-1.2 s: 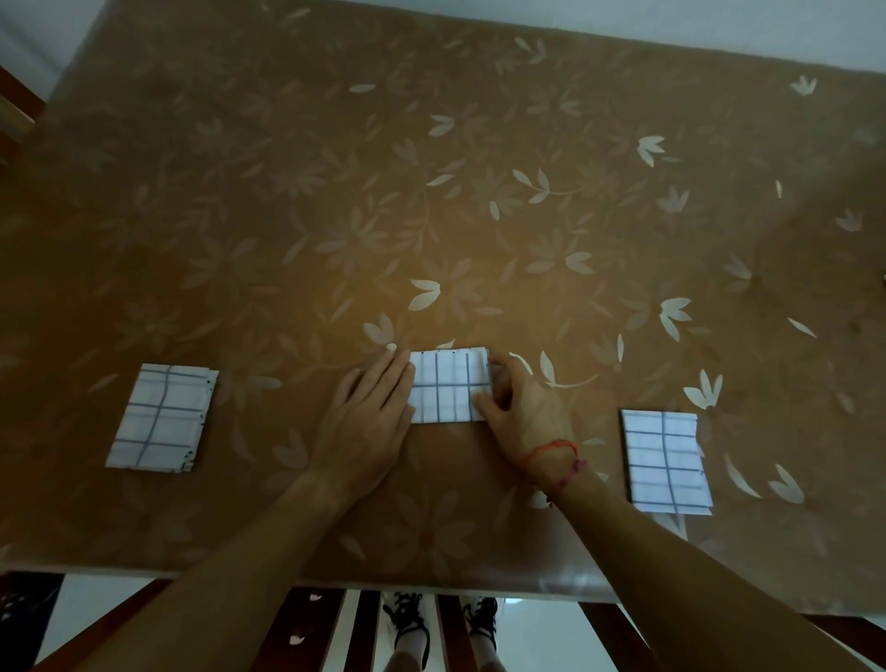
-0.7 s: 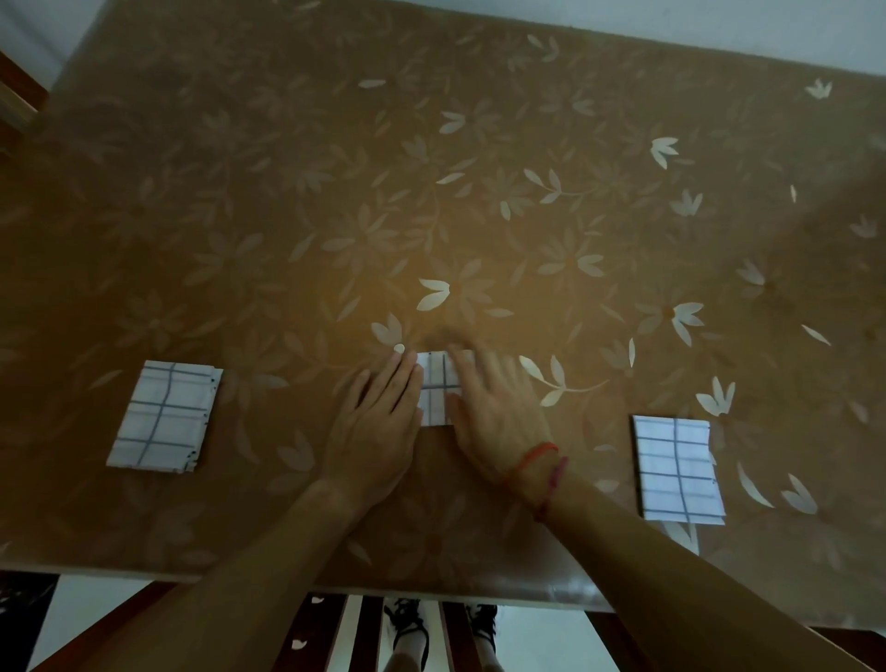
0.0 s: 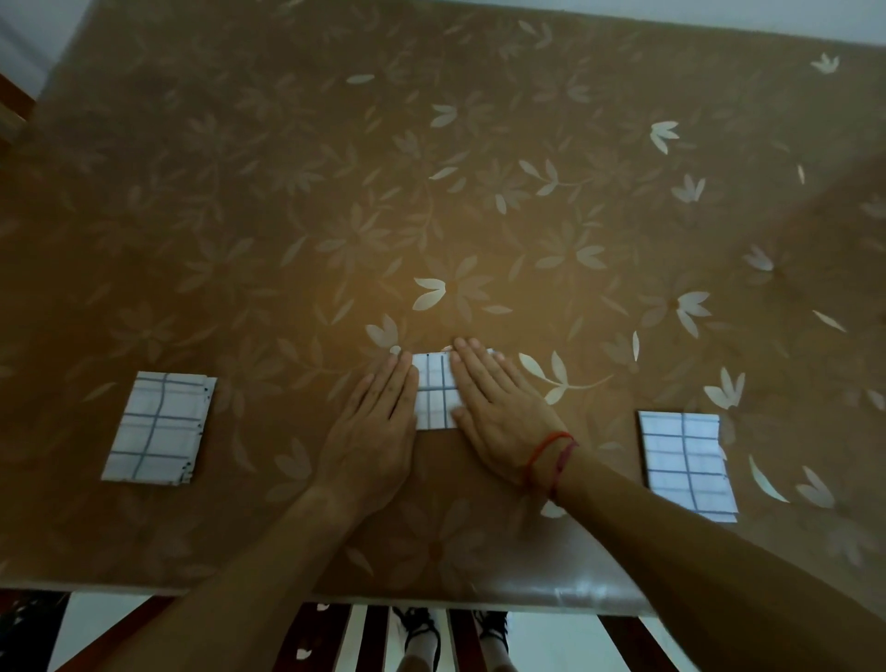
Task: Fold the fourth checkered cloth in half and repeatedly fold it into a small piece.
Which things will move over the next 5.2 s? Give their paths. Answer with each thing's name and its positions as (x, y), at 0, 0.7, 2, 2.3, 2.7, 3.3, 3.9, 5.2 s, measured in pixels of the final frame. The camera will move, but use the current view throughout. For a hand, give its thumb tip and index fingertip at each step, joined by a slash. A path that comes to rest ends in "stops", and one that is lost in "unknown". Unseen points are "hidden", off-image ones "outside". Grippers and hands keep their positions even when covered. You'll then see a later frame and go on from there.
folded white checkered cloth: (450, 389) (450, 389) (496, 375) (541, 414) hidden hidden hidden outside
left hand: (407, 409)/(407, 368) (417, 397)/(418, 354) (437, 377)/(436, 352) (445, 447)/(450, 403) unknown
right hand: (460, 402)/(461, 353) (471, 405)/(463, 334) (532, 351)/(550, 374) (604, 397)/(618, 385) unknown

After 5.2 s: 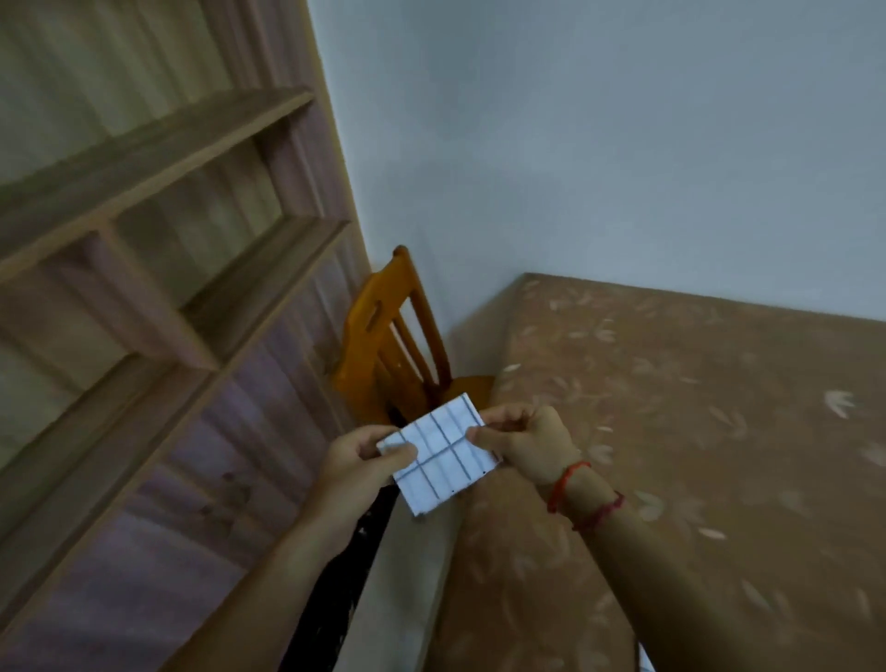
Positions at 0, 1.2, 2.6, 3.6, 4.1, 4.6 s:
folded white checkered cloth: (440, 454) (578, 362) (582, 340) stops
left hand: (415, 447)/(419, 438) (549, 347)/(549, 343) (576, 342)/(583, 322) (572, 344)/(581, 331) (562, 344)/(570, 326) (559, 324)/(563, 320)
right hand: (468, 434)/(468, 429) (607, 366)/(611, 363) (592, 371)/(596, 355) (591, 353)/(604, 338) (587, 354)/(604, 341) (616, 336)/(605, 350)

